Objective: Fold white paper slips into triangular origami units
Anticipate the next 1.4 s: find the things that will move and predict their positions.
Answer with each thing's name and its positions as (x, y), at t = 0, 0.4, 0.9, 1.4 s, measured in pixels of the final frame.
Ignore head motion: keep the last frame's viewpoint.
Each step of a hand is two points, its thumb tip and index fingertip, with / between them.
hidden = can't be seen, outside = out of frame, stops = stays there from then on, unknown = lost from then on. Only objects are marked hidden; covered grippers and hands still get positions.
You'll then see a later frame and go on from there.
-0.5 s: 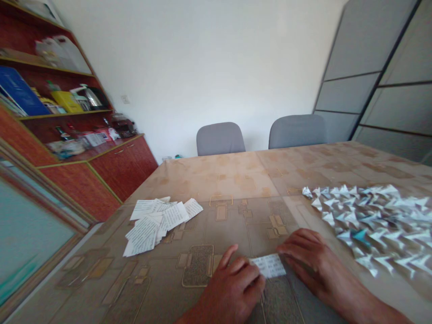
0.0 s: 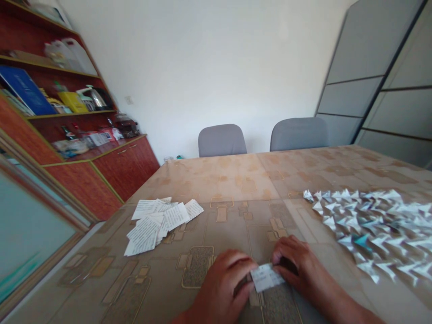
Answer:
white printed paper slip: (267, 276) (260, 261) (270, 264) (260, 254)
left hand: (254, 285)/(261, 270) (267, 277)/(262, 276) (264, 272)/(259, 280) (259, 262)/(258, 272)
right hand: (275, 264)/(278, 271) (279, 265)/(280, 272) (274, 267)/(285, 282) (286, 261)/(297, 273)

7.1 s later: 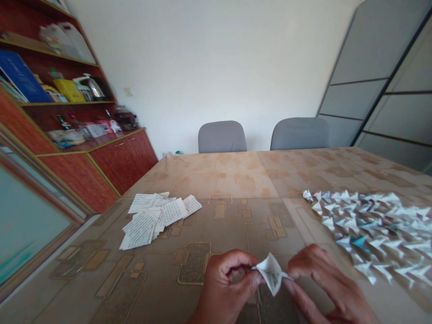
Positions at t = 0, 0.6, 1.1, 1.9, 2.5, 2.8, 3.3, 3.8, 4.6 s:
white printed paper slip: (271, 273) (275, 282) (274, 281) (272, 282) (270, 277) (271, 277) (276, 285) (277, 289) (269, 267)
left hand: (264, 274)/(263, 275) (265, 282)/(268, 291) (269, 288)/(270, 294) (273, 292)/(269, 294) (273, 292)/(271, 295) (281, 290)/(276, 306) (272, 291)/(272, 303) (264, 283)/(267, 295) (264, 266)/(262, 276)

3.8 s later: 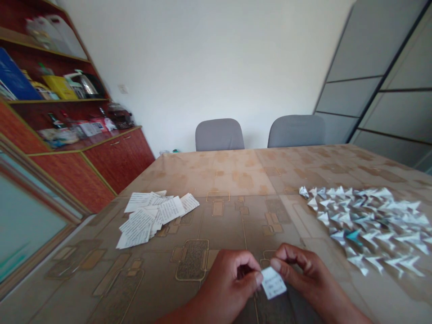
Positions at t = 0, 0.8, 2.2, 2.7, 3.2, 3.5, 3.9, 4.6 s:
white printed paper slip: (273, 283) (266, 262) (257, 272) stops
left hand: (261, 277)/(263, 289) (261, 261)/(258, 271) (254, 278)/(255, 277) (261, 284)/(252, 281) (261, 283)/(255, 279) (258, 278)/(251, 279) stops
right hand: (272, 256)/(282, 277) (268, 265)/(264, 253) (263, 278)/(260, 285) (267, 278)/(262, 280) (263, 272)/(263, 279) stops

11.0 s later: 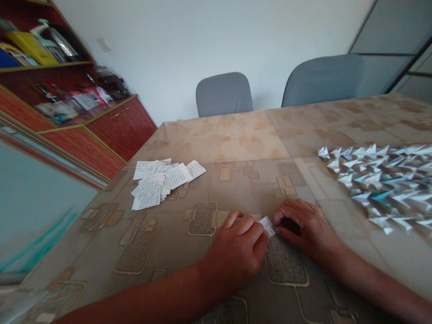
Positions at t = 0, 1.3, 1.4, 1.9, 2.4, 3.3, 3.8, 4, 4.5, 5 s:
white printed paper slip: (267, 227) (264, 240) (265, 240) (262, 239) (263, 235) (262, 239) (265, 240) (263, 239) stops
left hand: (267, 241)/(266, 239) (255, 245)/(264, 245) (254, 246)/(264, 247) (250, 251)/(263, 253) (250, 249)/(266, 248) (249, 249)/(264, 250) (247, 248)/(262, 248) (248, 251)/(263, 253) (248, 250)/(263, 251) (256, 254)/(265, 254)
right hand: (278, 224)/(277, 228) (271, 240)/(268, 242) (271, 241)/(269, 244) (269, 236)/(270, 241) (270, 234)/(269, 238) (270, 234)/(268, 237) (274, 236)/(274, 244) (273, 235)/(273, 242) (272, 233)/(271, 238) (271, 230)/(270, 235)

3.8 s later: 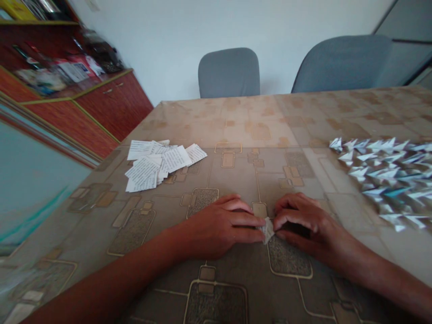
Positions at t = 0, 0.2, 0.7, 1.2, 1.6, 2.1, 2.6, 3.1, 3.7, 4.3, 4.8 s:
white printed paper slip: (268, 230) (266, 230) (266, 229) (264, 228) (262, 227) (264, 228) (263, 231) (271, 218) (272, 220) stops
left hand: (248, 237)/(264, 238) (250, 240)/(264, 244) (250, 240)/(266, 241) (258, 244)/(268, 244) (258, 242)/(268, 243) (248, 230)/(265, 236) (258, 225)/(254, 221) (267, 218)/(267, 212) (267, 221)/(268, 221) (270, 218)/(269, 216) (272, 220)/(273, 219)
right hand: (278, 227)/(277, 235) (277, 226)/(276, 233) (275, 224)/(274, 229) (274, 220)/(274, 226) (274, 220)/(275, 223) (273, 223)/(265, 220) (274, 225)/(271, 227) (283, 218)/(285, 225) (286, 223)/(284, 226) (286, 222)/(286, 228) (281, 224)/(278, 227)

